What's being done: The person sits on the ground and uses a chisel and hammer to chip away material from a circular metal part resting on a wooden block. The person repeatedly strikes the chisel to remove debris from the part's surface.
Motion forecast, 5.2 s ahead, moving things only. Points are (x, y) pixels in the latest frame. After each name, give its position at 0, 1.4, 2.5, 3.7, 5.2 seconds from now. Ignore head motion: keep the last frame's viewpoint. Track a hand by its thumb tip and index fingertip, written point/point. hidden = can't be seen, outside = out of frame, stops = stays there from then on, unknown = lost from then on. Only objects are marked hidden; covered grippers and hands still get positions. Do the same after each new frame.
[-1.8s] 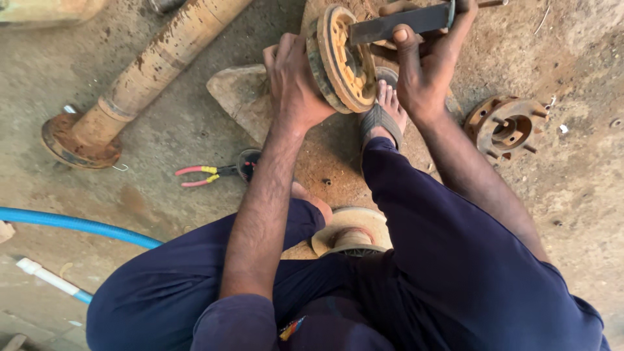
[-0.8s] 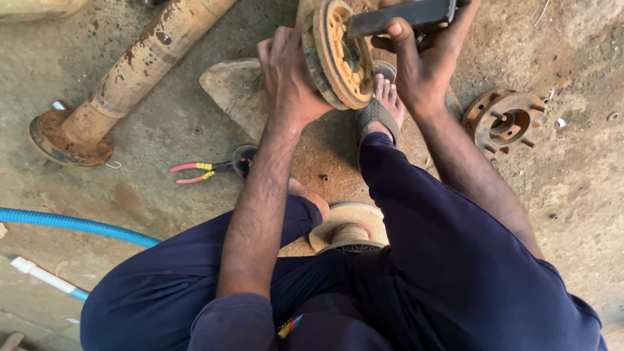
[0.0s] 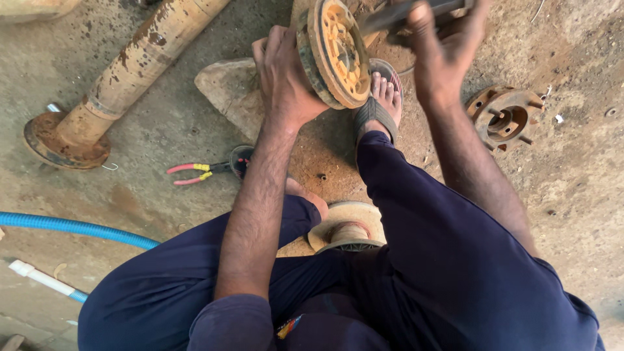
dark flat steel chisel: (411, 12) (441, 24) (428, 16) (411, 22) (421, 43)
right hand: (416, 9)/outside (432, 35)/(489, 4) (441, 18)/outside (405, 16)/outside (401, 44)/(449, 14)

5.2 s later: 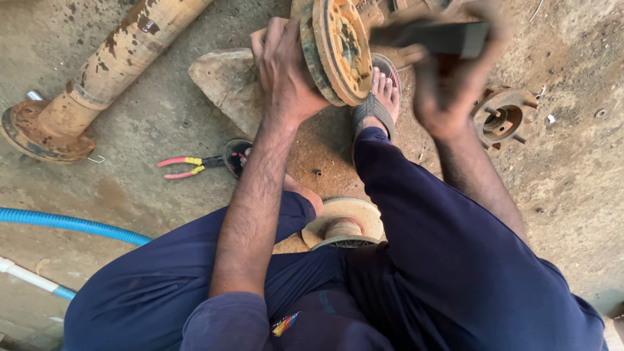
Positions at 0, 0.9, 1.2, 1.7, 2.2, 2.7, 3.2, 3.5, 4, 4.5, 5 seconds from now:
dark flat steel chisel: (429, 37) (395, 44) (436, 33) (406, 52) (421, 47) (459, 35) (403, 56) (408, 44) (440, 24) (408, 61) (431, 20)
right hand: (407, 38)/(460, 8) (400, 42)/(420, 13) (426, 34)/(470, 4) (414, 47)/(454, 7) (428, 48)/(494, 8) (440, 41)/(517, 4) (421, 53)/(513, 1) (394, 48)/outside (416, 46)/(503, 0) (400, 64)/(466, 19) (416, 27)/outside

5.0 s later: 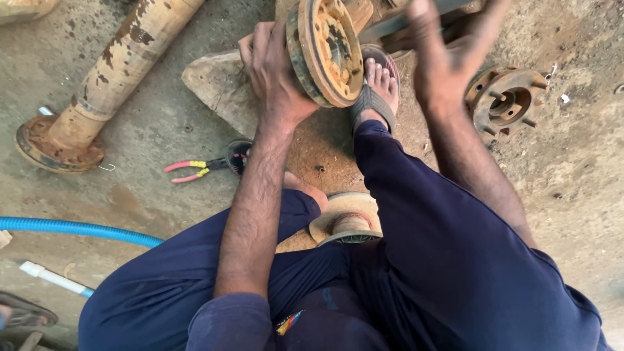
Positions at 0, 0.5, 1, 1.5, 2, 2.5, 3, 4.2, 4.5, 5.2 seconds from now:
dark flat steel chisel: (419, 16) (385, 57) (419, 53) (391, 66) (418, 45) (366, 64) (377, 69) (408, 50) (409, 55) (403, 4)
right hand: (403, 23)/outside (366, 61)/(451, 21) (396, 72)/(468, 40) (371, 69)/(427, 41) (387, 63)/(449, 28) (363, 63)/(400, 45) (374, 73)/(411, 54) (403, 42)/(420, 34) (404, 48)/(421, 42) (428, 6)/outside

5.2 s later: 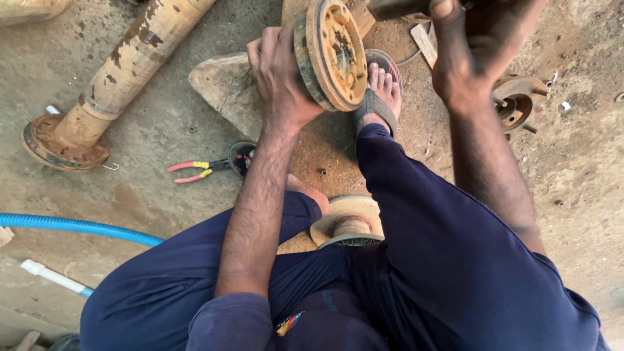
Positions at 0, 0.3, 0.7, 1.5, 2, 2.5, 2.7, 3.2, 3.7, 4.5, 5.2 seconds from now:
rusty circular metal housing: (329, 55) (327, 57) (330, 54) (326, 54) (324, 56) (317, 63) (314, 63) (317, 61) (325, 57) (314, 68) (315, 64)
dark flat steel chisel: (405, 6) (404, 13) (403, 2) (423, 20) (412, 39) (360, 53) (364, 40) (364, 47) (413, 26) (361, 39) (348, 46)
left hand: (355, 80)/(307, 29) (352, 78)/(308, 30) (355, 77)/(306, 26) (355, 80)/(304, 27) (351, 79)/(305, 29) (345, 78)/(304, 22) (339, 88)/(295, 30) (331, 84)/(290, 21) (351, 81)/(300, 33) (338, 86)/(300, 39) (345, 78)/(312, 32)
right hand: (430, 8)/outside (397, 25)/outside outside (410, 25)/outside (393, 45)/(431, 27) (375, 57)/(412, 17) (366, 55)/(394, 27) (381, 47)/outside (415, 37)/outside (367, 58)/(396, 20) (368, 78)/(395, 21)

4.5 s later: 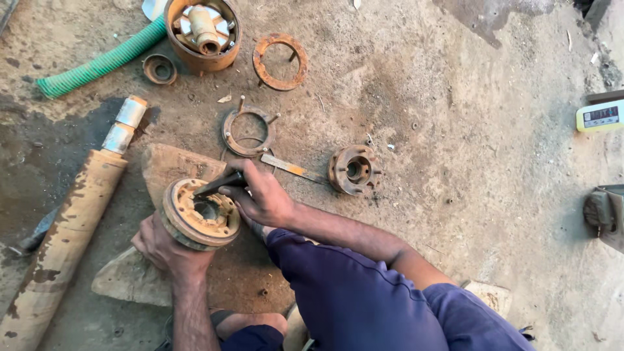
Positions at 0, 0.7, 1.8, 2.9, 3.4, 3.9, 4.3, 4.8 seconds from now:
rusty circular metal housing: (200, 214) (201, 211) (188, 191) (180, 184) (174, 186) (167, 188) stops
dark flat steel chisel: (220, 183) (223, 186) (318, 142) (282, 173) (267, 190) (242, 189) (221, 222) (208, 232)
small tan ring-shaped piece: hidden hidden hidden hidden hidden (84, 248) (137, 304) (153, 326)
left hand: (227, 216)/(182, 200) (230, 208)/(188, 192) (168, 209)/(157, 182) (189, 200)/(164, 191) unknown
right hand: (233, 190)/(236, 163) (251, 197)/(244, 159) (323, 148)/(343, 124) (265, 182)/(266, 167) (259, 197)/(256, 184) (245, 181)/(254, 176) (231, 215)/(231, 217) (209, 211)/(214, 217)

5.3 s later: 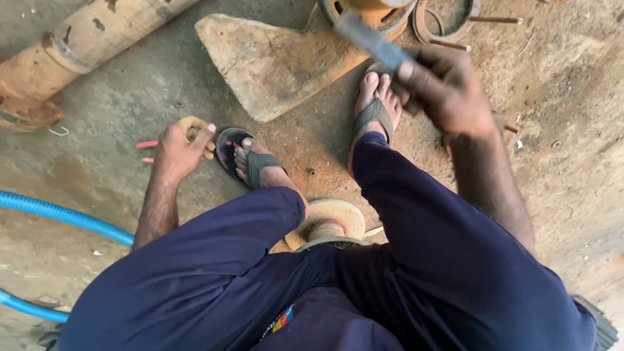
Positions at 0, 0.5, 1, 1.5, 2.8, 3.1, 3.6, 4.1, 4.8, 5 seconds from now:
dark flat steel chisel: (378, 48) (412, 27) (399, 38) (422, 10) (417, 18) (364, 29) (374, 26) (370, 30) (355, 17) (355, 18)
small tan ring-shaped piece: (195, 135) (195, 136) (195, 136) (197, 136) (205, 140) (208, 141) (216, 142) (220, 141) (229, 141) (232, 138)
left hand: (211, 125)/(207, 130) (212, 128)/(208, 132) (213, 129)/(209, 133) (213, 130)/(209, 134) (221, 134)/(217, 139) (223, 135)/(219, 140) (229, 138)/(224, 142) (234, 140)/(229, 144) (237, 146)/(232, 140) (238, 148)/(232, 140)
right hand: (408, 65)/(395, 68) (406, 45)/(421, 29) (388, 54)/(408, 37) (430, 25)/(443, 1) (415, 42)/(421, 28) (380, 52)/(391, 33) (371, 41)/(380, 15) (368, 43)/(378, 20) (363, 40)/(365, 23) (361, 36)/(373, 8)

